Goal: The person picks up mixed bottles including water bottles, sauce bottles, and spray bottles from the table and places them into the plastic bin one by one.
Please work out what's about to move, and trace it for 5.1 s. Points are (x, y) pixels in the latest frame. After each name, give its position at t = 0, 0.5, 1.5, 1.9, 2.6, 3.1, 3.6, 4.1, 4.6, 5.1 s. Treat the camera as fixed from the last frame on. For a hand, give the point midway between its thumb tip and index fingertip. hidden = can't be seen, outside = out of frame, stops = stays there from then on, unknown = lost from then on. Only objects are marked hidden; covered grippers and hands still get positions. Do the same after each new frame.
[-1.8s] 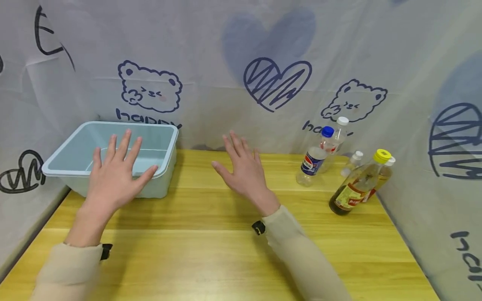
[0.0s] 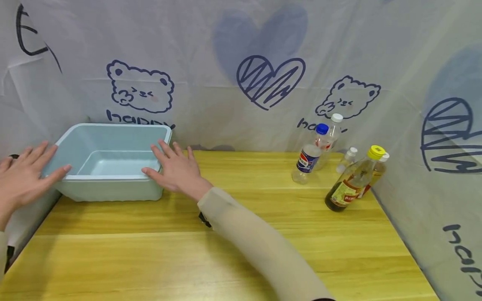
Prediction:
light blue plastic bin: (109, 162) (109, 162) (117, 164) (123, 166) (140, 170) (156, 171) (172, 174) (189, 178) (209, 183) (227, 187)
left hand: (66, 153) (64, 154) (72, 158) (79, 160) (97, 164) (113, 167) (130, 171) (149, 178) unknown

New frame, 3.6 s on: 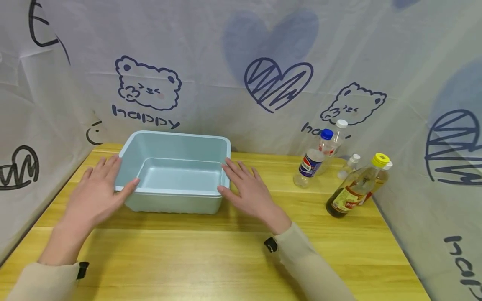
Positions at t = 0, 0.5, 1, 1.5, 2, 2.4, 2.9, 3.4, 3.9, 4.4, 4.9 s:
light blue plastic bin: (175, 172) (193, 177) (212, 183) (229, 188) (232, 188) stops
left hand: (134, 167) (152, 175) unknown
right hand: (220, 174) (240, 180) (259, 186) (277, 191) unknown

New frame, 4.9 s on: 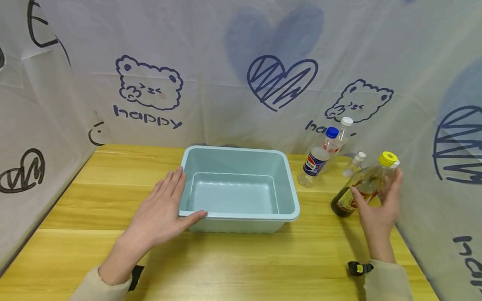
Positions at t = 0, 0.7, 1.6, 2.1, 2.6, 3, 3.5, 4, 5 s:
dark sauce bottle with yellow cap: (363, 186) (363, 185) (363, 186) (363, 188) (363, 186) (363, 179) (355, 169) (346, 160) (309, 139)
right hand: (367, 179) (362, 178) (361, 179) (362, 181) (362, 179) (360, 174) (353, 164) (341, 154) (308, 133)

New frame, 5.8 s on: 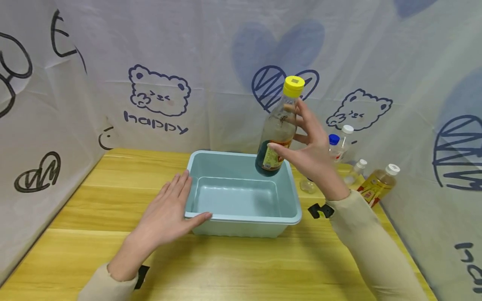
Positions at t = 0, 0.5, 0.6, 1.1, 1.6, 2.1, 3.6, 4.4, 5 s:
dark sauce bottle with yellow cap: (278, 129) (257, 127) (251, 127) (230, 138) (219, 148) (214, 156) (211, 168) stops
right hand: (280, 124) (257, 120) (252, 121) (229, 131) (217, 140) (212, 149) (208, 163) (220, 137) (245, 119)

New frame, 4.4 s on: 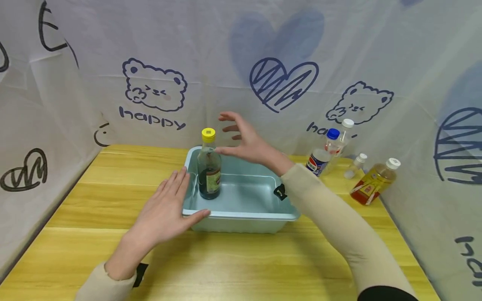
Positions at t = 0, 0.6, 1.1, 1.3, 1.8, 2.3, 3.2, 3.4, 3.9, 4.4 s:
right hand: (217, 133) (243, 114) (276, 113) (292, 116) (314, 130) (328, 140) (323, 143) (322, 145) stops

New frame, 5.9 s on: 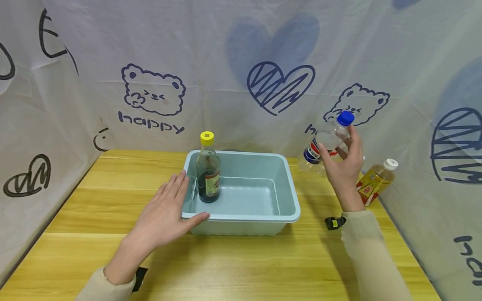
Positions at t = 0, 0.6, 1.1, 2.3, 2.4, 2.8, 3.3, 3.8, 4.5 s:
Pepsi bottle with blue cap: (324, 143) (323, 137) (317, 133) (276, 140) (272, 142) (261, 152) (252, 162) (242, 171) (239, 172)
right hand: (327, 136) (326, 130) (321, 126) (281, 134) (278, 136) (266, 144) (257, 152) (246, 161) (244, 161)

